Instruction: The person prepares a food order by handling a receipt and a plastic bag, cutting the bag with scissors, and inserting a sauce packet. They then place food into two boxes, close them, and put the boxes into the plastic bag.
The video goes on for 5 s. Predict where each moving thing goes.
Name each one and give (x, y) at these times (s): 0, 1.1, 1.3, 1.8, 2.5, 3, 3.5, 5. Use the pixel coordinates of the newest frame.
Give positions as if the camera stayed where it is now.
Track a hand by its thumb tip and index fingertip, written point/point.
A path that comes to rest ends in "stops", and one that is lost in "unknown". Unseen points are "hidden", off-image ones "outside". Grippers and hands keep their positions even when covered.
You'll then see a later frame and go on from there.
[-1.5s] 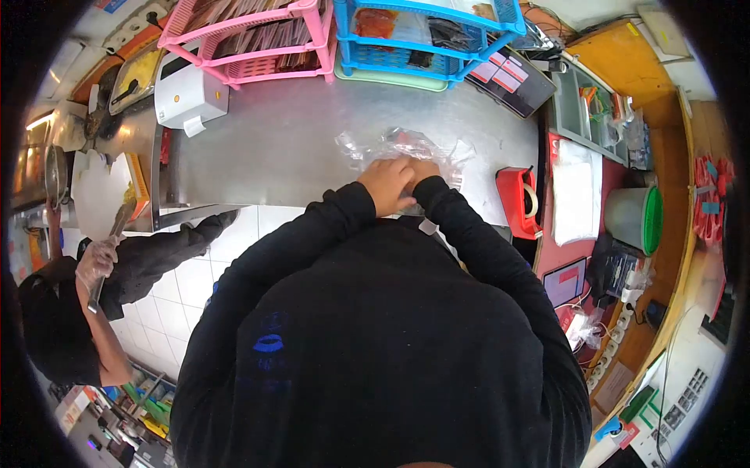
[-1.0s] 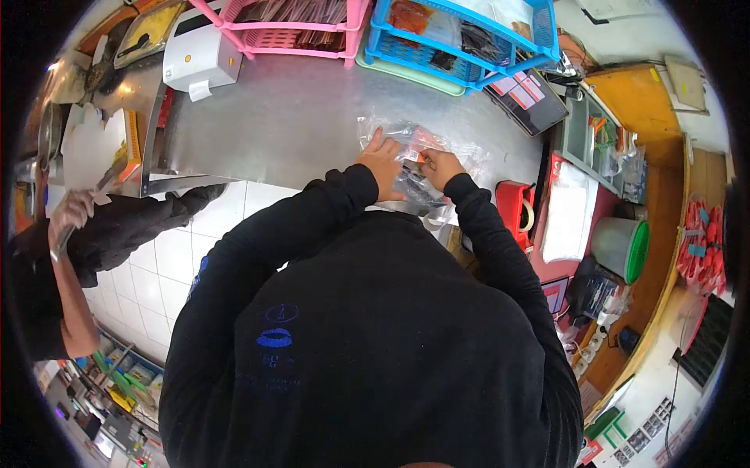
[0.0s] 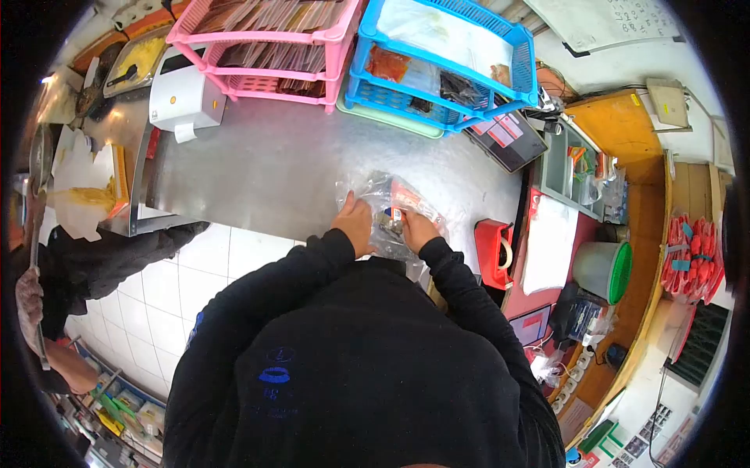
clear plastic bag: (389, 211) (395, 213) (400, 218) (402, 221) (410, 209) (409, 210) (412, 204) (414, 205)
left hand: (374, 248)/(365, 214) (385, 263)/(394, 244) (386, 270)/(393, 250) (393, 272)/(401, 248) (395, 235)/(390, 197) (397, 236)/(393, 199) (397, 232)/(397, 190) (407, 251)/(397, 213)
right hand: (405, 221)/(403, 212) (408, 228)/(403, 217) (410, 230)/(405, 222) (418, 223)/(410, 217) (416, 204)/(411, 195) (417, 199)/(414, 195) (419, 195)/(418, 192) (416, 199)/(412, 191)

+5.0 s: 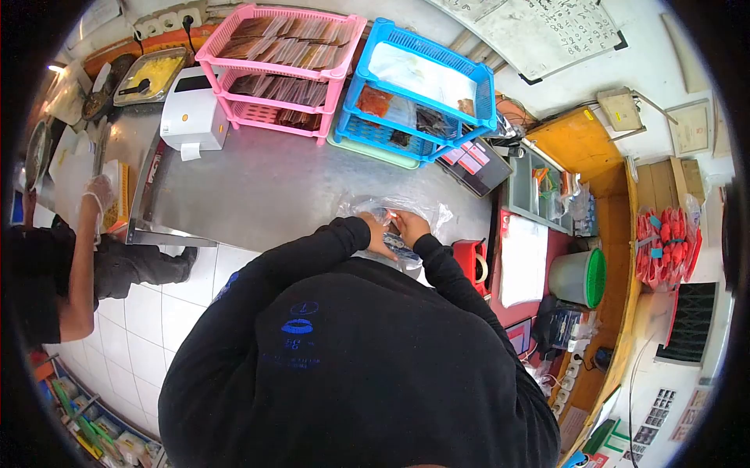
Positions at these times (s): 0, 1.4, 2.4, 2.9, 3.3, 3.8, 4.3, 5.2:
clear plastic bag: (396, 222) (391, 230) (402, 236) (405, 239) (406, 231) (394, 220) (398, 222) (391, 232)
orange printed food box: (393, 230) (387, 237) (408, 246) (408, 246) (403, 245) (390, 241) (397, 241) hidden
left hand: (392, 262)/(381, 232) (382, 267)/(378, 245) (366, 218)/(359, 210) (382, 254)/(402, 201) (385, 234)/(391, 228) (374, 232)/(391, 198) (373, 242)/(374, 202) (368, 235)/(379, 207)
right hand: (398, 218)/(394, 211) (390, 233)/(389, 224) (450, 251)/(449, 247) (428, 240)/(430, 233) (435, 253)/(453, 219) (407, 248)/(411, 233) (420, 240)/(428, 229) (367, 238)/(368, 232)

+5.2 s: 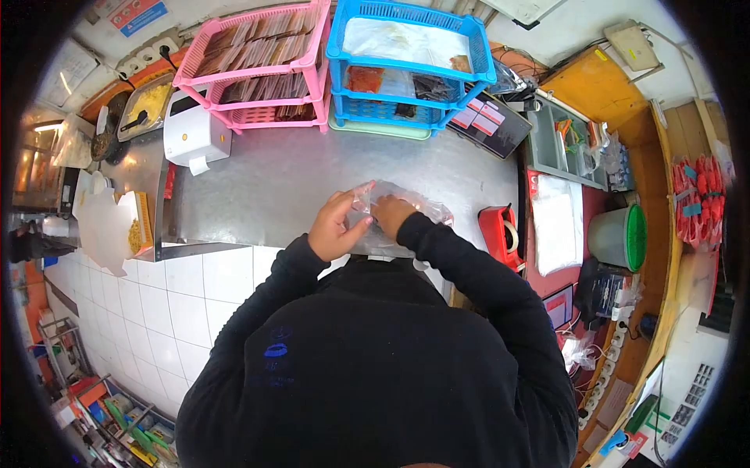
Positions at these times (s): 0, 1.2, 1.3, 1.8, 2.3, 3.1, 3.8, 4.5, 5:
clear plastic bag: (398, 211) (403, 207) (403, 202) (409, 200) (410, 199) (415, 196) (447, 234) (413, 229) (399, 236)
orange printed food box: hidden (411, 227) (412, 226) (416, 217) (415, 213) (418, 206) hidden hidden hidden
left hand: (366, 220)/(371, 188) (378, 203)/(399, 212) (374, 198)/(399, 204) (368, 185)/(393, 184) (369, 190)/(389, 187) (399, 200)/(372, 152) (444, 233)/(464, 210) (413, 230)/(416, 225) (416, 255)/(422, 223)
right hand: (380, 219)/(380, 213) (385, 205)/(384, 197) (387, 205)/(387, 196) (389, 202)/(391, 183) (391, 198)/(392, 185) (432, 211)/(428, 182) (446, 243)/(448, 218) (421, 254)/(447, 215) (408, 246)/(412, 226)

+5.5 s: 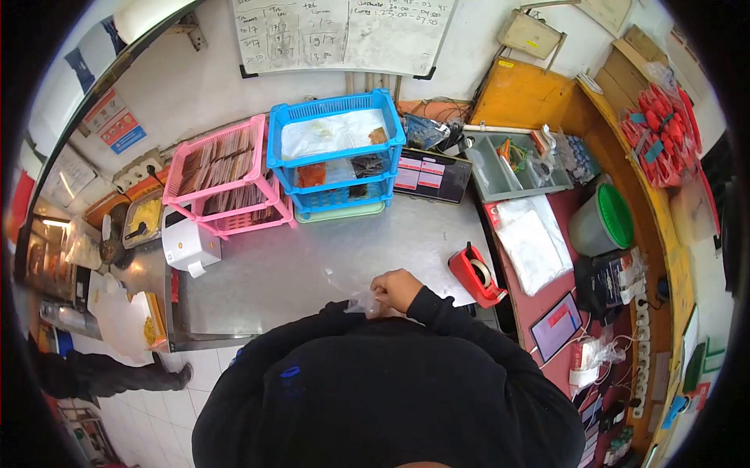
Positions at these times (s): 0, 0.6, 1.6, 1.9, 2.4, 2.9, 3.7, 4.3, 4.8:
clear plastic bag: (366, 300) (415, 259) (362, 263) (365, 278) (371, 290) (360, 274) (340, 273) (342, 274) (371, 279)
white order receipt: hidden hidden hidden hidden (370, 258) (371, 261) (373, 265) (371, 265) (400, 286)
left hand: (391, 314)/(390, 286) (407, 233)/(408, 230) (368, 280)/(356, 274) (366, 286)/(360, 280) (354, 282)/(356, 276) (354, 286)/(349, 284) (349, 280)/(352, 283) (349, 279)/(351, 283) (373, 283)/(372, 281)
right hand: (378, 298)/(376, 286) (433, 281)/(449, 230) (485, 189)/(487, 187) (501, 167)/(502, 168) (381, 267)/(377, 266) (370, 290)/(367, 296) (353, 288)/(356, 290) (352, 297)/(351, 297) (486, 266)/(489, 264)

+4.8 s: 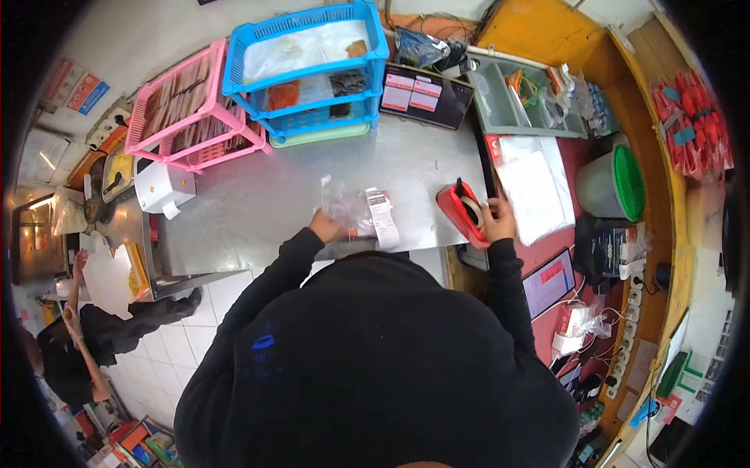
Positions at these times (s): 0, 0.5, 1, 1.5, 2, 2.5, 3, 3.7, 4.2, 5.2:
clear plastic bag: (348, 211) (343, 198) (354, 220) (452, 357) (520, 429) (530, 424) stops
orange printed food box: (355, 225) (362, 217) (375, 248) (459, 376) (515, 441) (525, 425) stops
white order receipt: (382, 218) (378, 222) (405, 240) (476, 387) (514, 444) (522, 436) (516, 438) stops
long white receipt strip: hidden hidden hidden hidden hidden (596, 405) (596, 405) (603, 402) (574, 436) (605, 446)
left hand: (348, 217)/(348, 214) (355, 213)/(353, 213) (377, 247)/(377, 243) (465, 405)/(472, 392) (521, 461)/(529, 457) (526, 448)/(535, 436) (503, 429)/(504, 416) (541, 427)/(542, 422) (563, 446)/(563, 442) (542, 443)/(544, 441)
right hand: (479, 208)/(483, 206) (506, 239)/(509, 237) (526, 299)/(526, 302) (513, 421)/(511, 420) (525, 458)/(526, 458) (528, 461)/(525, 461) (582, 421)/(577, 419) (598, 404)/(595, 403) (595, 437)/(595, 434) (610, 458)/(608, 455)

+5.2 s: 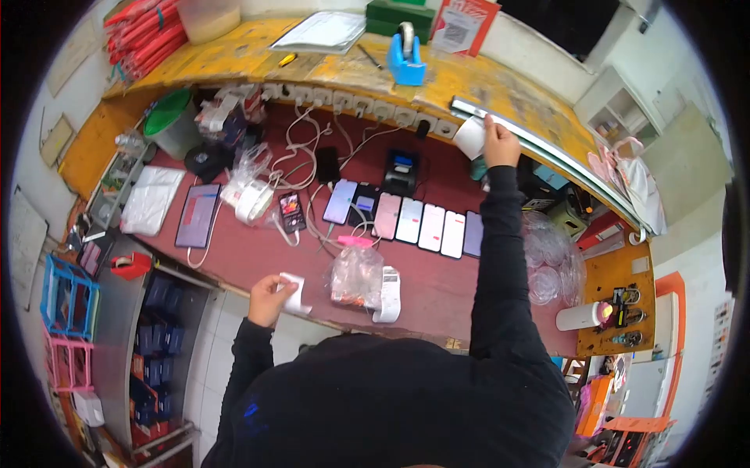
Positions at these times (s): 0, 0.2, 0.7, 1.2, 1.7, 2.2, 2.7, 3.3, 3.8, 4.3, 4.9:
short white receipt slip: (293, 292) (297, 286) (266, 262) (263, 263) (261, 263) (261, 264) (259, 262) (283, 258) (332, 259) (277, 436) outside
pink highlighter: (355, 241) (355, 241) (355, 241) (332, 230) (285, 259) (273, 261) (270, 265) (374, 234) (343, 232) (297, 263) hidden
left hand: (291, 287)/(291, 282) (292, 286)/(288, 271) (272, 274)/(262, 260) (272, 276)/(259, 260) (271, 276)/(258, 261) (270, 276)/(257, 262) (270, 275)/(257, 261) (279, 246)/(284, 254) (340, 241)/(343, 235) (219, 374)/(223, 377) outside
right hand: (485, 119)/(488, 127) (461, 128)/(477, 122) (353, 218)/(354, 206) (325, 235)/(331, 223) (285, 260)/(285, 252) (274, 259)/(276, 254) (273, 262)/(275, 257) (377, 233)/(379, 232) (354, 231)/(354, 232) (271, 221)/(271, 215) outside

